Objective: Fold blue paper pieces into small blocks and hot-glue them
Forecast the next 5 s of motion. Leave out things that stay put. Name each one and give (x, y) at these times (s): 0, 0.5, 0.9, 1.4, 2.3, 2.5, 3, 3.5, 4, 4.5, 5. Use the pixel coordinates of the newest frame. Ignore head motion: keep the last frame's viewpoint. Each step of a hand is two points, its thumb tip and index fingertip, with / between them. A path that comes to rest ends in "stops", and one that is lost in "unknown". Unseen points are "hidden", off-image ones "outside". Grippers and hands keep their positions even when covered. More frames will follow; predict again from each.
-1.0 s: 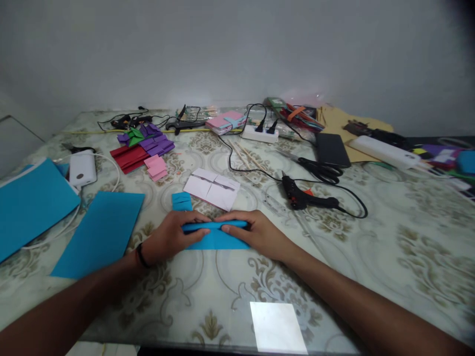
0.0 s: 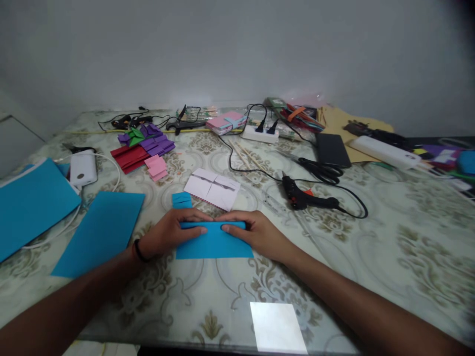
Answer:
folded blue paper sheet: (214, 240) (214, 237) (214, 235) (213, 238) (214, 240) (214, 242) (215, 244) (214, 248) stops
left hand: (207, 230)/(211, 222) (205, 226)/(210, 220) (204, 226)/(208, 220) (205, 228)/(209, 223) (207, 231)/(211, 225) (207, 232)/(213, 226) (206, 235)/(215, 235) (206, 238)/(216, 238) (206, 240)/(217, 238) (207, 243)/(219, 242) (206, 240)/(213, 236)
right hand: (222, 226)/(214, 223) (222, 226)/(214, 221) (223, 225)/(215, 220) (222, 227)/(214, 223) (222, 229)/(213, 224) (222, 229)/(213, 223) (222, 232)/(214, 229) (221, 232)/(215, 230) (221, 232)/(215, 232) (218, 236)/(215, 236) (218, 233)/(224, 238)

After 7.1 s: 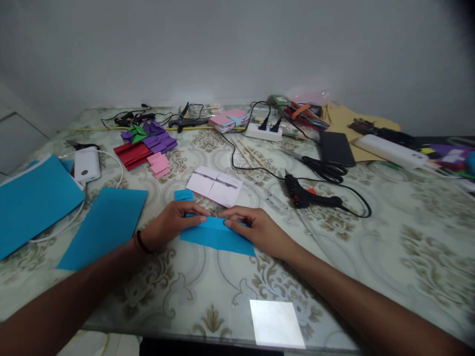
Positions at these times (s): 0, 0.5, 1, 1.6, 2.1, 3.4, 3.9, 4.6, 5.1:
folded blue paper sheet: (217, 234) (217, 236) (219, 248) (215, 237) (217, 255) (218, 263) (220, 266) (219, 270) (219, 279)
left hand: (207, 219)/(210, 218) (206, 222)/(210, 220) (209, 231)/(213, 219) (209, 220)/(195, 225) (213, 231)/(192, 234) (214, 235)/(188, 231) (214, 237)/(191, 236) (215, 237)/(190, 238) (216, 242)/(196, 245)
right hand: (225, 221)/(217, 218) (225, 226)/(218, 222) (222, 233)/(227, 240) (222, 229)/(221, 225) (220, 234)/(224, 239) (219, 239)/(225, 244) (218, 240)/(221, 243) (217, 242)/(226, 246) (213, 244)/(224, 246)

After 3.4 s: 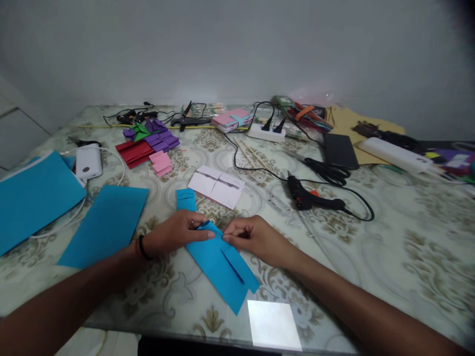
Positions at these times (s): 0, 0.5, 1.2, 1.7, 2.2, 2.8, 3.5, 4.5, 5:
folded blue paper sheet: (220, 263) (221, 267) (221, 271) (220, 280) (222, 291) (221, 255) (225, 263) stops
left hand: (216, 235)/(189, 230) (216, 237)/(192, 235) (216, 237)/(192, 237) (217, 242)/(197, 245) (216, 249)/(195, 251) (213, 225)/(190, 231) (201, 243)/(216, 244) (196, 252)/(226, 251) (206, 264)/(225, 251)
right hand: (221, 239)/(227, 244) (219, 240)/(222, 243) (219, 242)/(228, 246) (214, 244)/(225, 247) (212, 244)/(223, 252) (221, 233)/(228, 243) (224, 242)/(218, 243) (246, 269)/(231, 255) (269, 278)/(246, 262)

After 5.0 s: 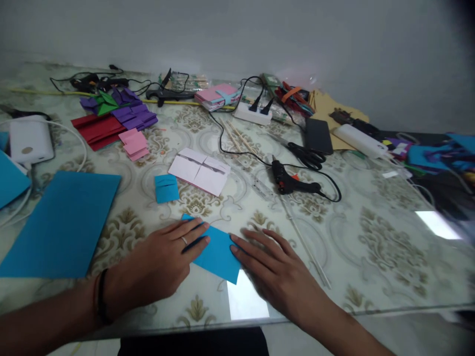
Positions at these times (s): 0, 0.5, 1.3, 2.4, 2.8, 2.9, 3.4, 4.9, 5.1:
folded blue paper sheet: (210, 248) (211, 247) (209, 250) (195, 252) (193, 248) (193, 245) (190, 252) stops
black hot glue gun: (290, 182) (290, 182) (290, 182) (290, 182) (290, 182) (290, 182) (289, 180) (301, 140) (295, 155)
left hand: (190, 255)/(209, 240) (202, 264)/(215, 241) (197, 272)/(210, 237) (178, 239)/(194, 241) (177, 235)/(192, 235) (177, 234)/(191, 234) (180, 238)/(189, 240) stops
right hand: (252, 262)/(230, 249) (265, 267)/(241, 255) (234, 258)/(210, 239) (295, 212)/(295, 207) (304, 195)/(305, 194) (275, 187)/(272, 185) (286, 185)/(299, 173) (290, 134)/(288, 152) (286, 148)/(292, 169)

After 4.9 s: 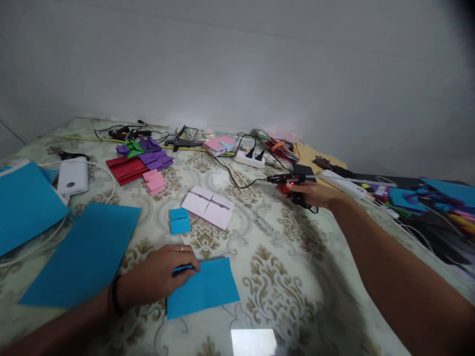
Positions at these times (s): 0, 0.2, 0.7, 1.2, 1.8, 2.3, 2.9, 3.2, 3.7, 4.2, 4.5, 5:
folded blue paper sheet: (201, 288) (202, 287) (201, 288) (217, 279) (220, 282) (219, 288) (210, 275) (212, 275) (212, 278) (214, 283) (211, 284) (220, 286)
black hot glue gun: (293, 184) (290, 196) (286, 199) stops
left hand: (193, 268)/(199, 275) (193, 269)/(199, 274) (194, 269)/(201, 276) (211, 257)/(216, 258) (211, 259)/(215, 262) (212, 266)/(218, 271) (208, 252)/(202, 260) (208, 252)/(203, 260) (209, 255)/(209, 260) (212, 257)/(212, 263) (211, 259)/(213, 262) (210, 260)/(208, 264)
right hand: (283, 179)/(284, 192) (282, 190)/(290, 207) (254, 216)/(253, 222) (224, 259)/(223, 263) (232, 260)/(231, 261) (227, 271)/(227, 274) (244, 259)/(245, 258) (230, 254)/(230, 256) (221, 258)/(221, 263) (218, 261)/(218, 265) (216, 264)/(216, 268) (226, 271)/(230, 275)

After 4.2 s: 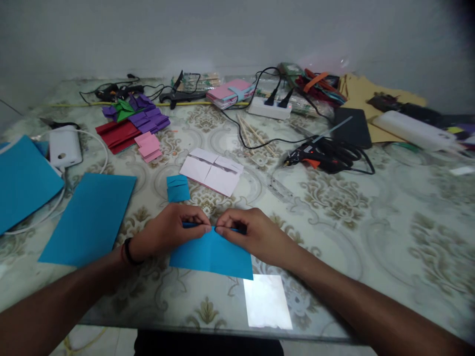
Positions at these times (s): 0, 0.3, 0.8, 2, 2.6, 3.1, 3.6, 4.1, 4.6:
folded blue paper sheet: (212, 251) (207, 253) (217, 255) (221, 240) (214, 250) (209, 269) (208, 272) (208, 268) (200, 250)
left hand: (209, 226)/(210, 231) (209, 228)/(211, 231) (207, 230)/(205, 233) (203, 211)/(191, 221) (203, 212)/(185, 223) (207, 226)/(183, 231) (205, 229)/(185, 235) (208, 224)/(188, 236) (200, 209)/(183, 223)
right hand: (216, 230)/(217, 234) (214, 233)/(215, 237) (225, 240)/(229, 244) (230, 222)/(238, 226) (227, 235)/(216, 233) (230, 241)/(212, 233) (231, 241)/(209, 225) (234, 244)/(207, 228) (234, 250)/(215, 251)

